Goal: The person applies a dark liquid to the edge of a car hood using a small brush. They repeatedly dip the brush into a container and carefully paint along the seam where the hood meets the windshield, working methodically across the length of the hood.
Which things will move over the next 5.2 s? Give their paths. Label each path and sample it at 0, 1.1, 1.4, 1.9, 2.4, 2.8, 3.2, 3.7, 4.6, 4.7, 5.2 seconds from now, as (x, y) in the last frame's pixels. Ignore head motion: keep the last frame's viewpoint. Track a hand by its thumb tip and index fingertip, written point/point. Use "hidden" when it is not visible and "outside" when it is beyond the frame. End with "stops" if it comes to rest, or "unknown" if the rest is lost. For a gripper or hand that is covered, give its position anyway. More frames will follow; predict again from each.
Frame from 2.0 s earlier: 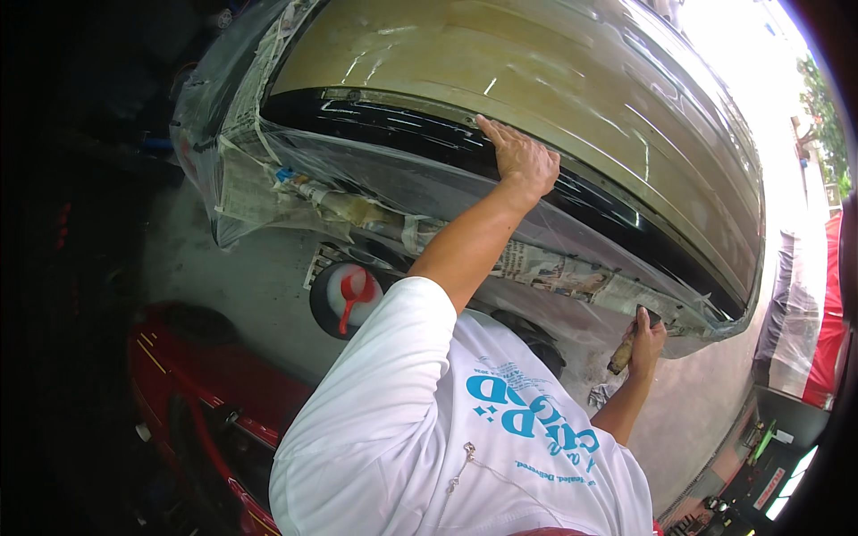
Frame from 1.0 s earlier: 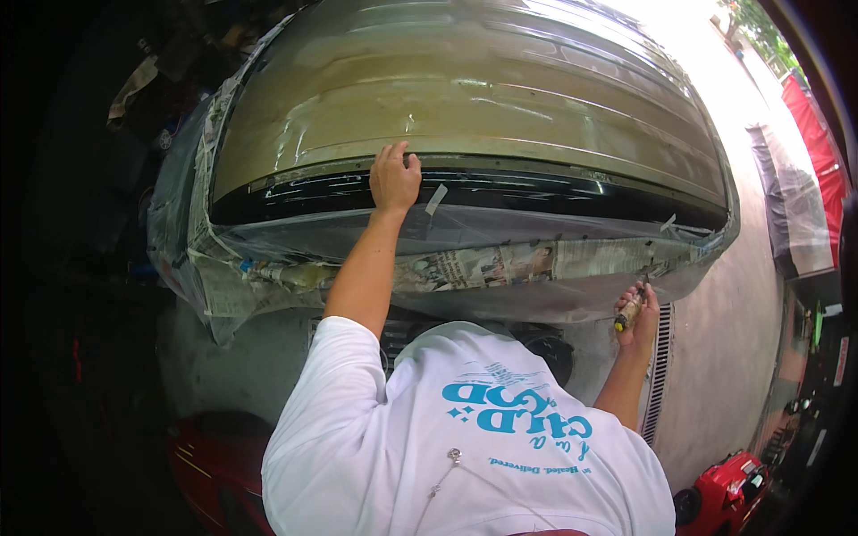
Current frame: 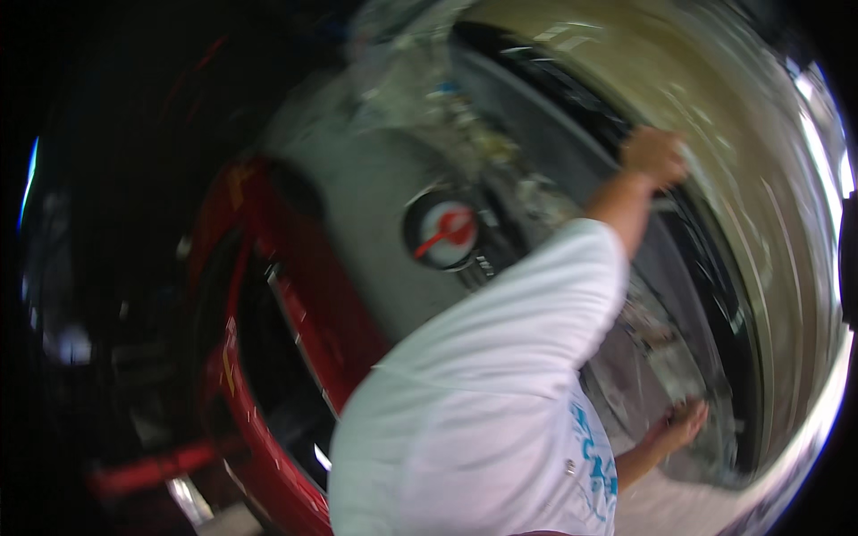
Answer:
metal scraper with yellow-black handle: (676, 415) (756, 356) (753, 330) (756, 324) (760, 314) (757, 323) (760, 316) (758, 315) (760, 310) (759, 310) (756, 321)
left hand: (680, 165)/(678, 145) (672, 148)/(662, 139) (671, 146)/(661, 138) (668, 145)/(658, 138) (669, 145)/(657, 136) (668, 146)/(657, 134) (672, 149)/(660, 134) (668, 148)/(656, 134) (668, 149)/(657, 133) stops
right hand: (702, 405)/(705, 401) (750, 360)/(762, 357) (751, 337)/(757, 332) (752, 331)/(756, 330) (764, 318)/(770, 312) (755, 329)/(761, 326) (767, 317)/(771, 313) (760, 321)/(767, 318) (766, 308)/(774, 308) (767, 304)/(774, 301) (758, 328)/(763, 324)

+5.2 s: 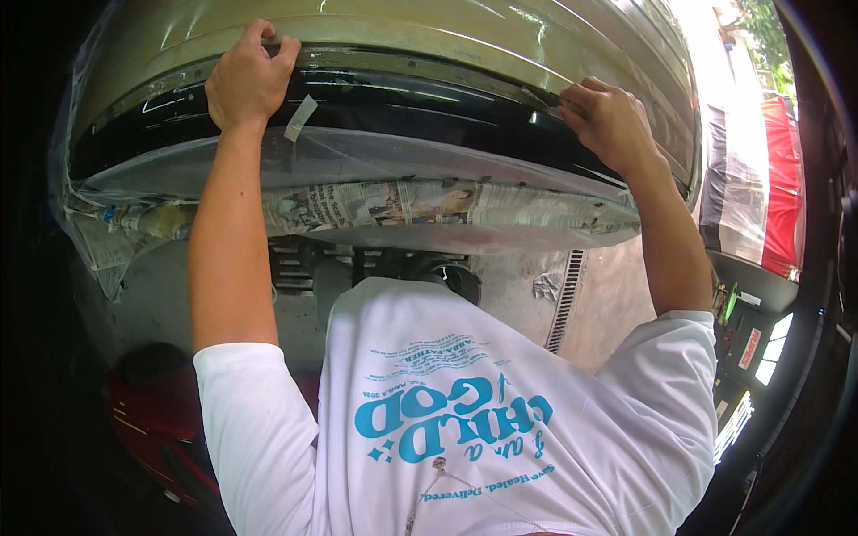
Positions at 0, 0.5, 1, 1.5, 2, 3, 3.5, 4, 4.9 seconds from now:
metal scraper with yellow-black handle: (558, 105) (552, 107) (558, 91) (554, 103) (551, 88) stops
right hand: (567, 110)/(570, 101) (557, 108)/(561, 102) (566, 94)/(575, 88) (561, 108)/(568, 102) (562, 85)/(571, 78) (556, 101)/(570, 99) (554, 84)/(568, 81) (558, 100)/(572, 98) (555, 93)/(569, 86)

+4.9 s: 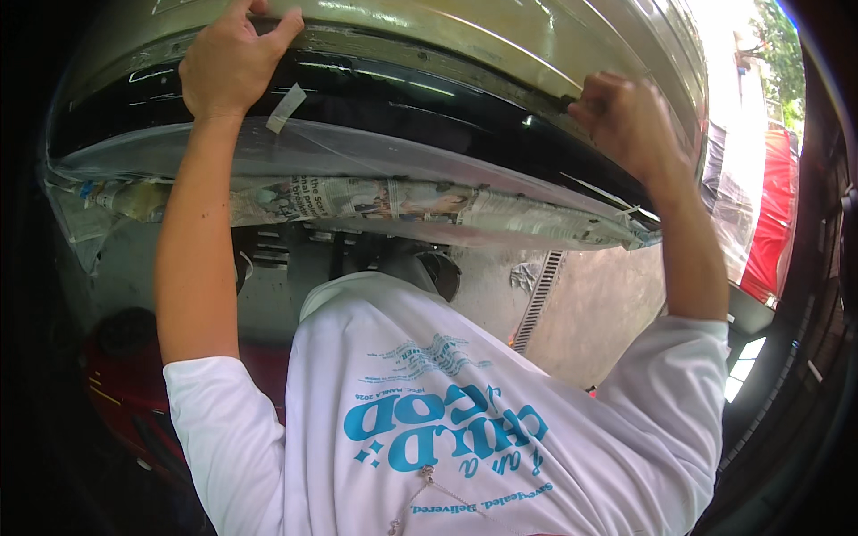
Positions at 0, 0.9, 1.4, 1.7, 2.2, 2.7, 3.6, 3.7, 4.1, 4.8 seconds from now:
right hand: (576, 106)/(592, 101) (582, 92)/(597, 88) (582, 94)/(596, 88) (581, 105)/(597, 96) (578, 105)/(592, 97) (582, 98)/(595, 92) (566, 111)/(582, 113) (562, 112)/(577, 112) (566, 76)/(584, 72) (572, 88)/(589, 88)

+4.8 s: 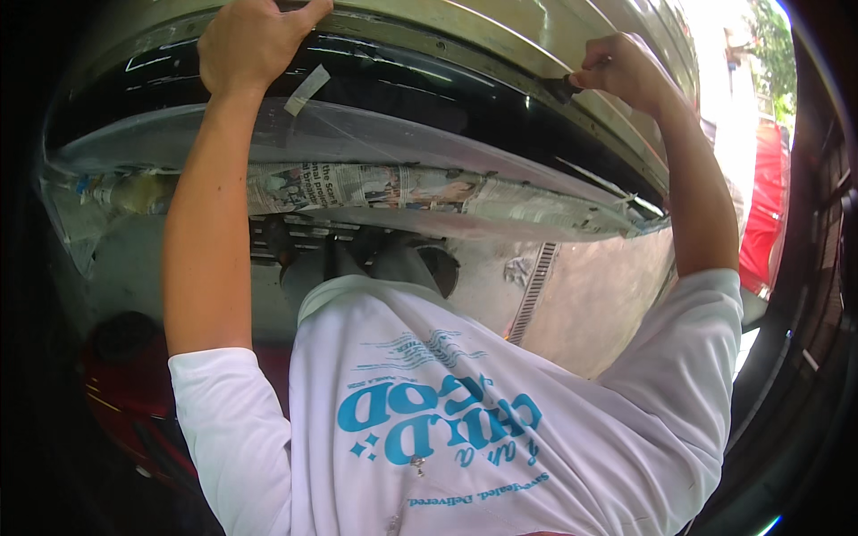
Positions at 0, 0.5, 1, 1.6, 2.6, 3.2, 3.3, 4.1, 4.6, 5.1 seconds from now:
right hand: (576, 80)/(592, 81) (575, 104)/(590, 106) (585, 89)/(599, 90) (580, 81)/(593, 80) (571, 91)/(590, 91) (572, 90)/(588, 85) (572, 82)/(588, 77) (567, 100)/(585, 104) (574, 79)/(587, 67) (576, 103)/(585, 94)

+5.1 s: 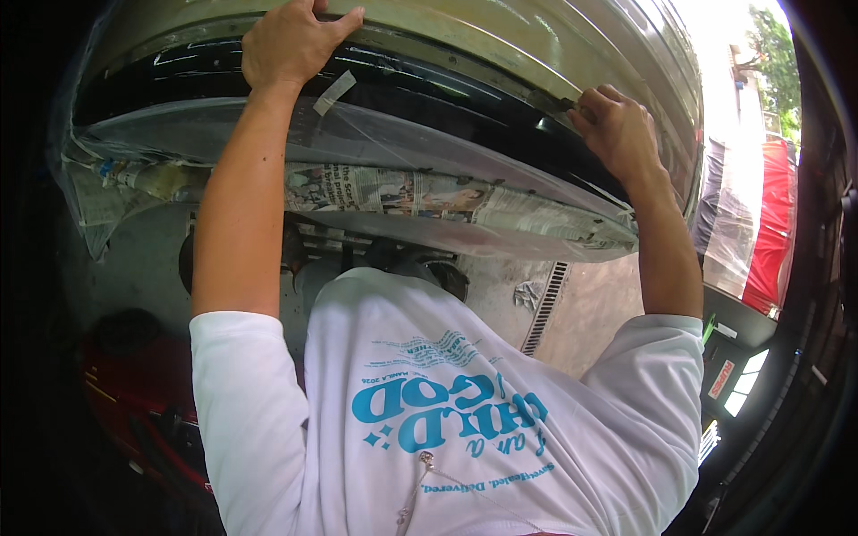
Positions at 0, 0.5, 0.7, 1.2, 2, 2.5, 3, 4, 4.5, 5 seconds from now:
right hand: (575, 114)/(584, 106) (578, 94)/(594, 89) (573, 101)/(584, 93) (575, 98)/(589, 90) (574, 104)/(590, 98) (577, 95)/(592, 92) (578, 118)/(593, 116) (573, 109)/(590, 105) (576, 116)/(590, 112) (580, 103)/(593, 97)

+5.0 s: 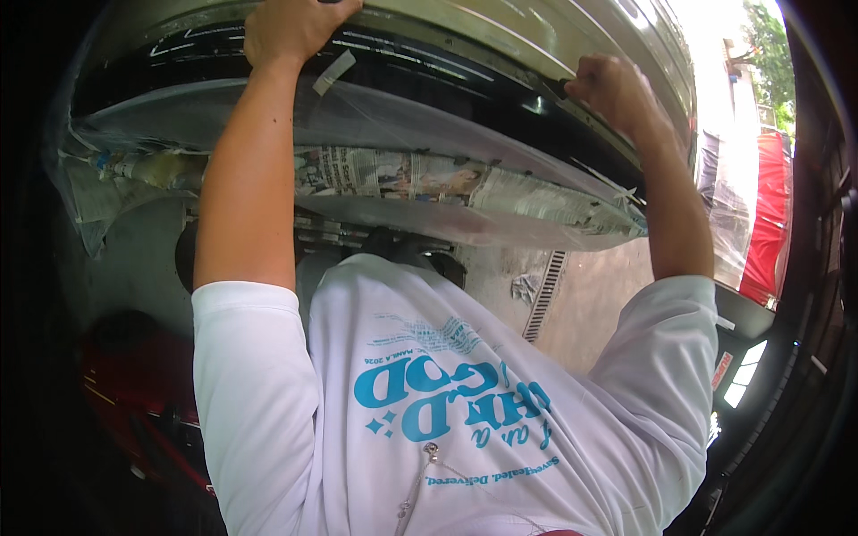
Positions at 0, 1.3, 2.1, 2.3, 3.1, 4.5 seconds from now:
left hand: outside (365, 4)/(317, 7) stops

